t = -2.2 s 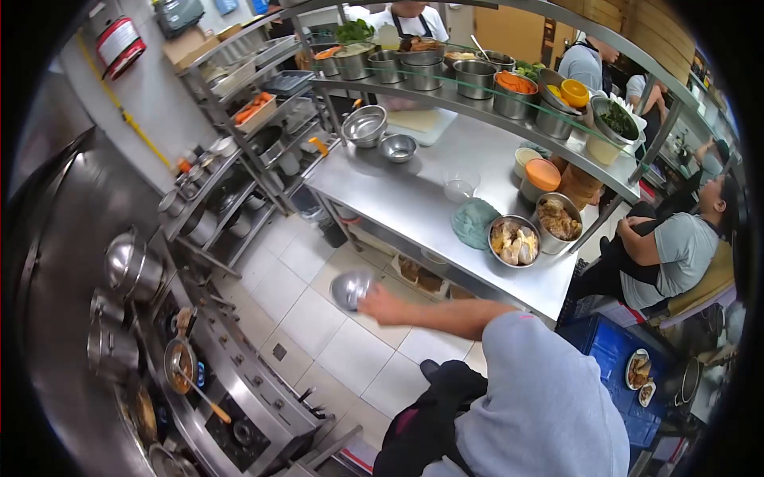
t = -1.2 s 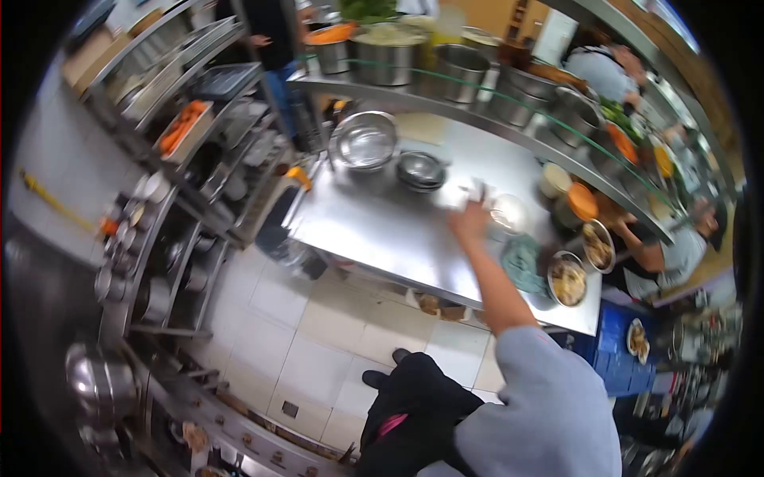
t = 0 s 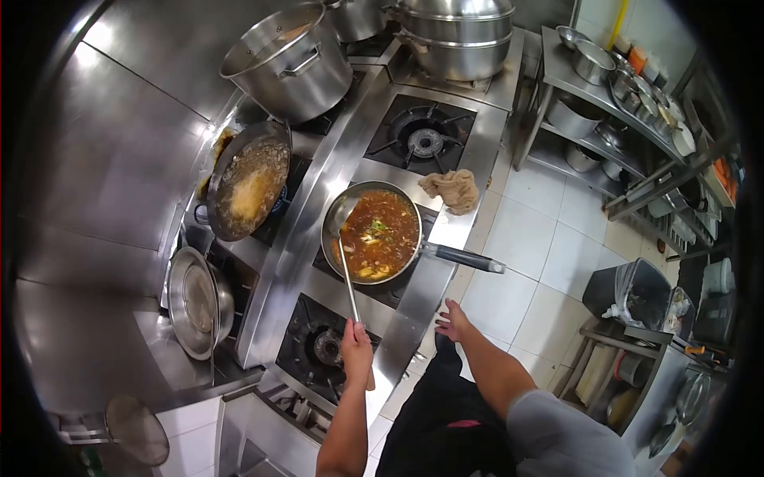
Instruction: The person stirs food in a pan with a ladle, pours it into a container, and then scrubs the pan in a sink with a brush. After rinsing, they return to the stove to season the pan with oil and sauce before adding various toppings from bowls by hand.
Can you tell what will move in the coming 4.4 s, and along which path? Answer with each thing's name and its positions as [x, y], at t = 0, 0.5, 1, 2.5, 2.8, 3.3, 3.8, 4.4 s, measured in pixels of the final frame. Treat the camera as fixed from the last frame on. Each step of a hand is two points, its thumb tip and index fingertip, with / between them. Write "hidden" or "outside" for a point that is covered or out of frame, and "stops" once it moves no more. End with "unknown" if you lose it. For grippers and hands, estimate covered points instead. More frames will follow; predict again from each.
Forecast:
steel ladle with wooden handle: [349, 281] [370, 286] [349, 307] [546, 437] outside outside hidden outside
frying pan with black handle: [372, 233] [372, 233] [370, 231] [601, 448] outside outside outside outside
left hand: [361, 326]/[356, 320] [359, 349]/[349, 332] [357, 341]/[359, 334] outside/[509, 464] outside outside unknown
right hand: [446, 300]/[443, 304] [439, 293]/[432, 297] [460, 250]/[461, 267] outside outside outside outside outside

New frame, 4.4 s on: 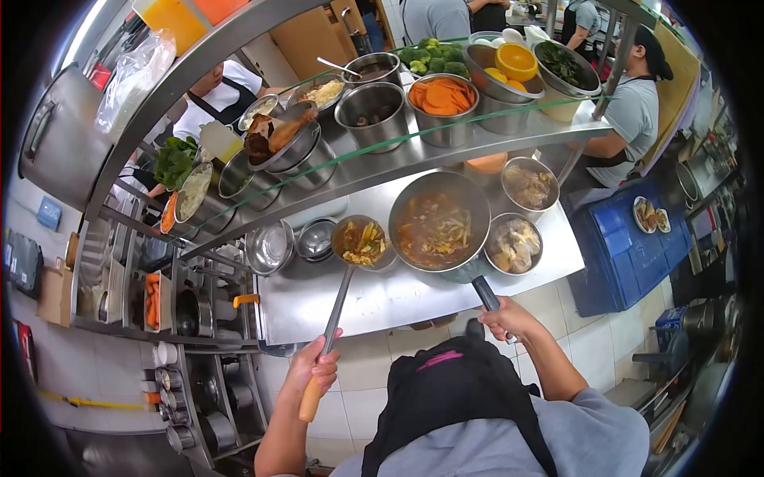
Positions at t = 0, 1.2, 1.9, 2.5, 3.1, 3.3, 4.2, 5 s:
steel ladle with wooden handle: [338, 308] [375, 277] [406, 291] [343, 304] [351, 302] [375, 277] [394, 287] [368, 287]
frying pan with black handle: [439, 222] [431, 217] [438, 214] [442, 215] [453, 211] [448, 216] stops
left hand: [322, 336]/[340, 334] [373, 313]/[365, 291] [381, 322]/[406, 314] [331, 341]/[344, 332] [353, 355]/[341, 333] [367, 333]/[357, 306] [391, 318]/[391, 305] [343, 331]/[365, 321]
right hand: [482, 320]/[491, 313] [493, 305]/[499, 297] [496, 312]/[504, 304] [494, 307]/[502, 299] [503, 307]/[511, 298] [505, 311]/[513, 301] [495, 300]/[502, 295] [499, 308]/[505, 299]

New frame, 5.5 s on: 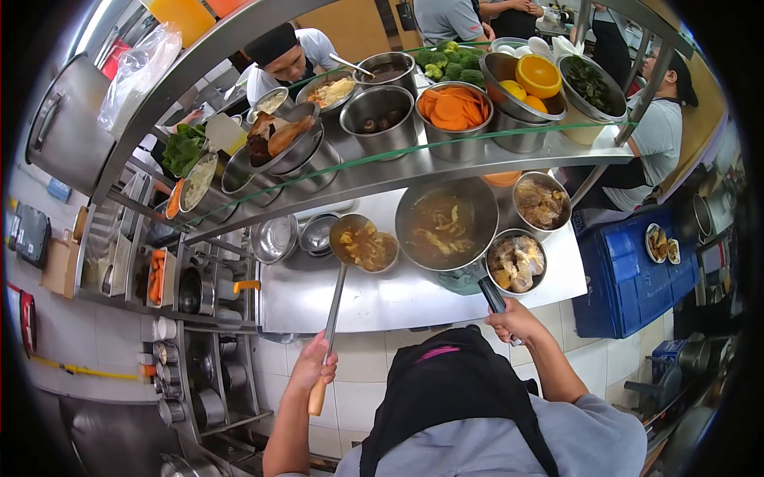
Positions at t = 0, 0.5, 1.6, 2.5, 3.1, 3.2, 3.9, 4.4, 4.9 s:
steel ladle with wooden handle: [335, 304] [342, 301] [358, 266] [379, 293] [345, 300] [348, 298] [348, 305] [287, 347] [252, 341]
frying pan with black handle: [448, 222] [449, 224] [446, 220] [451, 224] [446, 221] [446, 222] [405, 237] [232, 309] [197, 311]
left hand: [328, 342]/[333, 331] [338, 355]/[329, 331] [348, 317]/[345, 291] [364, 329]/[385, 318] [330, 343]/[336, 330] [334, 345]/[335, 330] [306, 352]/[322, 339] [251, 392]/[237, 380] [203, 385]/[195, 371]
right hand: [488, 323]/[496, 315] [495, 324]/[502, 316] [490, 322]/[499, 315] [492, 329]/[501, 321] [486, 328]/[494, 320] [484, 331]/[493, 322] [457, 344]/[466, 337] [300, 370]/[304, 362] [235, 343]/[238, 340]

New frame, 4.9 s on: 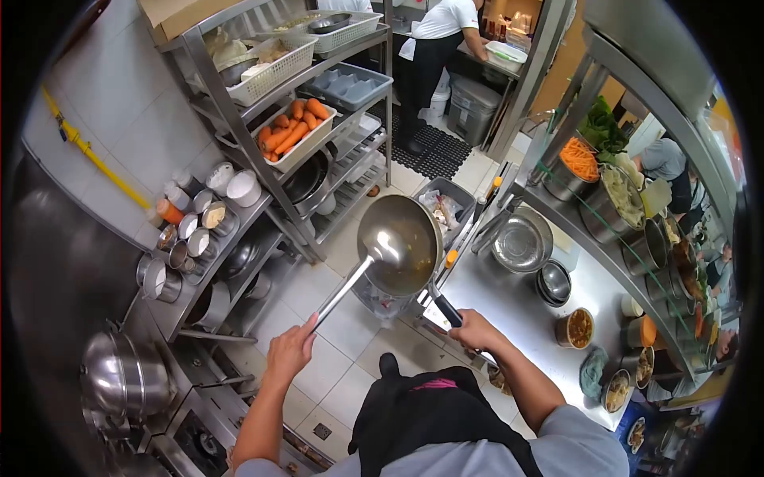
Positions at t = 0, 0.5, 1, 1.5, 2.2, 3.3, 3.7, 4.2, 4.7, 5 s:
steel ladle with wooden handle: [346, 287] [366, 296] [354, 297] [435, 387] [525, 469] outside stops
frying pan with black handle: [399, 244] [394, 236] [413, 225] [506, 388] outside outside outside stops
left hand: [315, 339]/[320, 316] [337, 324]/[337, 305] [332, 351]/[332, 330] unknown
right hand: [454, 335]/[456, 333] [446, 300]/[447, 295] [437, 319]/[440, 319] unknown

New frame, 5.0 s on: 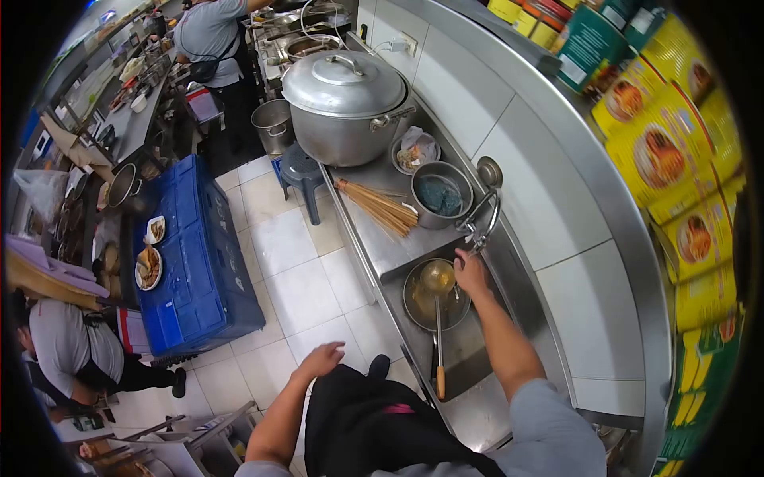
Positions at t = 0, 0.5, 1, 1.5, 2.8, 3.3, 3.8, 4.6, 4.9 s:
steel ladle with wooden handle: [438, 326] [438, 322] [438, 324] [445, 337] [451, 340] [457, 340] [454, 337] [457, 336] [481, 337]
bamboo wok brush: [380, 206] [384, 210] [362, 200] [416, 274] [438, 292] [441, 290] [448, 290] [438, 289] [423, 268]
left hand: [342, 352]/[344, 343] [362, 200]/[371, 185] [340, 228]/[342, 200] [401, 295]/[408, 265] [438, 307]/[433, 289] [445, 303]/[442, 288] [444, 310]/[439, 291] [424, 307]/[429, 281] [415, 294]/[414, 266]
right hand: [461, 255]/[462, 248] [446, 335]/[450, 331] [432, 360]/[437, 362] [442, 358]/[449, 365] [436, 368]/[444, 366] [438, 371]/[446, 367] [439, 371]/[446, 368] [444, 373]/[449, 369] [467, 375]/[479, 372]

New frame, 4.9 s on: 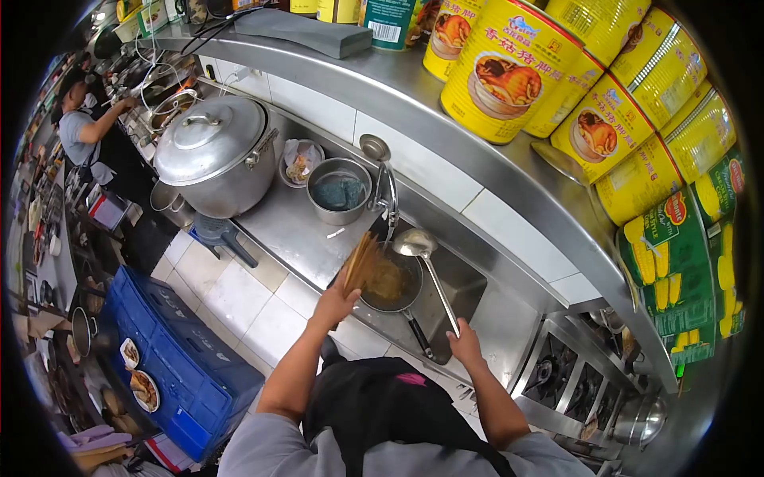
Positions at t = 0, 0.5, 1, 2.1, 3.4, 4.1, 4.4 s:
steel ladle with wooden handle: [442, 296] [421, 297] [431, 298] [439, 293] [436, 301] [417, 320] [419, 314]
bamboo wok brush: [357, 265] [385, 264] [372, 245] [394, 251] [375, 256] [390, 270] [390, 268]
left hand: [361, 293]/[347, 268] [372, 282]/[367, 263] [365, 265]/[366, 250] [378, 273]/[376, 250] [375, 286]/[368, 262] [384, 295]/[384, 270] [384, 293]/[383, 267]
right hand: [448, 334]/[458, 326] [439, 326]/[447, 327] [457, 326]/[465, 318] [461, 320]/[469, 311] [447, 336]/[441, 338] [424, 338]/[431, 344] [425, 339]/[431, 341]

